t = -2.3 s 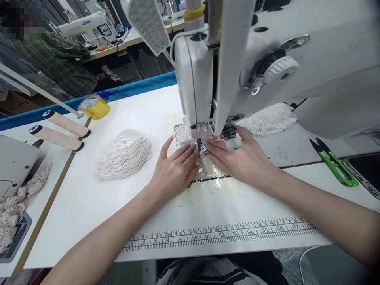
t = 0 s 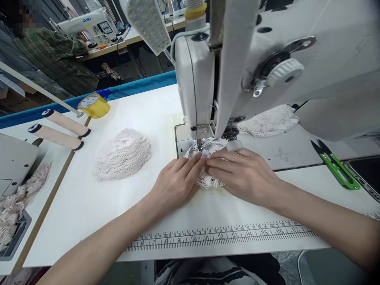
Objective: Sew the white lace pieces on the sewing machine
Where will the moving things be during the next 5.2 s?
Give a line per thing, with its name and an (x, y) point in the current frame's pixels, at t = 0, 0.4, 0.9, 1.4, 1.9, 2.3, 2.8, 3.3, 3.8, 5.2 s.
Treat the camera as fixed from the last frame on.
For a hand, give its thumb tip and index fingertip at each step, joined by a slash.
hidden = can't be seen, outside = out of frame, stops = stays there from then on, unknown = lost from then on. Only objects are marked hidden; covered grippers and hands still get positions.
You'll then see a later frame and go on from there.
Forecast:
white lace piece: (205, 162) (206, 166) (206, 163) (205, 159) (203, 152) (199, 148) (198, 147) (193, 139) (193, 136) (203, 187)
left hand: (196, 176)/(205, 161) (195, 177)/(204, 164) (194, 172)/(204, 161) (195, 169)/(204, 161) (197, 172)/(205, 164) (197, 165)/(203, 157) (202, 173)/(202, 162) (200, 163)/(200, 150) (195, 157)/(195, 141) (199, 182)/(199, 172)
right hand: (219, 165)/(208, 171) (221, 166)/(209, 174) (220, 164)/(208, 169) (220, 161)/(207, 164) (215, 164)/(206, 165) (215, 159)/(206, 159) (210, 164)/(207, 163) (209, 158)/(205, 152) (209, 162)/(204, 158) (205, 177)/(219, 175)

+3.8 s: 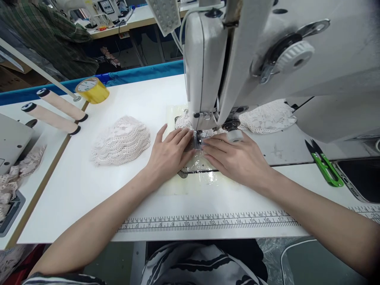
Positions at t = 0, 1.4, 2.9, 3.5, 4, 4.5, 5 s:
white lace piece: (193, 127) (200, 175) (156, 171) (187, 190) (184, 189) (187, 187) (186, 178)
left hand: (194, 148)/(195, 133) (197, 170)/(197, 161) (169, 136)/(171, 139) (206, 178)/(198, 160) (201, 162)/(197, 164) (199, 159)/(194, 162) (195, 166)/(188, 172)
right hand: (207, 152)/(203, 149) (204, 164)/(216, 164) (199, 154)/(187, 156) (200, 180)/(188, 161) (193, 184)/(192, 150) (196, 177)/(195, 164) (202, 165)/(201, 157)

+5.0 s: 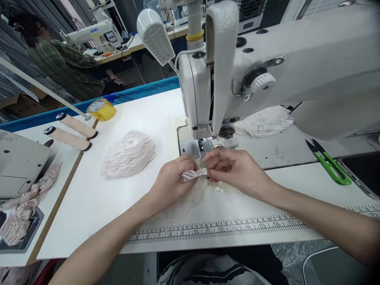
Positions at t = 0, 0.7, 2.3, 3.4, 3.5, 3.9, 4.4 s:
white lace piece: (191, 186) (192, 182) (194, 188) (192, 173) (192, 172) (195, 177) (196, 174)
left hand: (199, 173)/(193, 180) (194, 170)/(183, 185) (198, 175)/(204, 175) (208, 182)/(210, 169) (207, 181)/(210, 168) (202, 170)/(208, 160) (201, 167)/(207, 156)
right hand: (206, 172)/(204, 164) (208, 170)/(206, 170) (218, 182)/(210, 190) (211, 154)/(205, 155) (216, 155)/(205, 153) (218, 160)/(207, 157) (217, 159)/(212, 158)

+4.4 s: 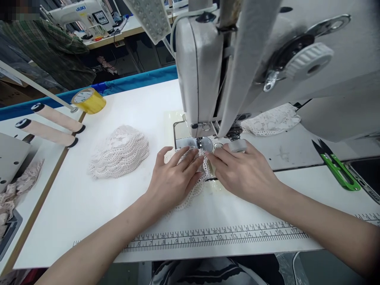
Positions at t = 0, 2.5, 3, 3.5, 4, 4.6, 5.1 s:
white lace piece: (193, 177) hidden hidden (191, 159) (192, 155) (189, 152) (188, 151)

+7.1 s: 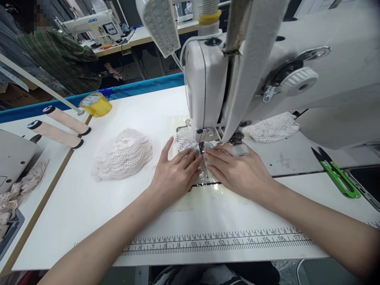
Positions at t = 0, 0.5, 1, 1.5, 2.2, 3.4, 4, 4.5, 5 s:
white lace piece: (189, 147) (189, 142) (189, 140) (225, 163) (212, 162) (213, 154) (212, 152) (213, 148) (212, 148)
left hand: (200, 168)/(206, 158) (200, 167)/(207, 157) (191, 161)/(196, 154) (191, 165)/(203, 160) (193, 170)/(205, 162) (194, 171)/(208, 165) (192, 168)/(205, 162) (189, 167)/(204, 158) (188, 164)/(201, 155)
right hand: (210, 162)/(206, 152) (210, 161)/(206, 153) (211, 164)/(204, 160) (210, 174)/(204, 176) (215, 158)/(212, 156) (219, 163)/(212, 167) (221, 162)/(211, 165) (222, 161)/(210, 162) (221, 160)/(210, 161)

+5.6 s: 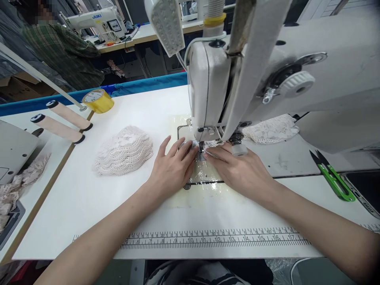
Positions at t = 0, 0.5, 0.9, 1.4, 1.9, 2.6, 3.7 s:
white lace piece: (214, 146) (212, 149) (207, 175) (189, 216) (116, 261) (123, 146) (124, 150)
left hand: (192, 160)/(198, 147) (193, 160)/(196, 144) (202, 181)/(206, 172) (180, 260)/(185, 241) (120, 255)/(125, 238) (106, 135)/(109, 131) (132, 170)/(107, 137)
right hand: (219, 159)/(206, 155) (218, 159)/(208, 151) (210, 180)/(208, 177) (200, 195)/(186, 193) (142, 240)/(121, 255) (142, 134)/(130, 127) (113, 121)/(114, 128)

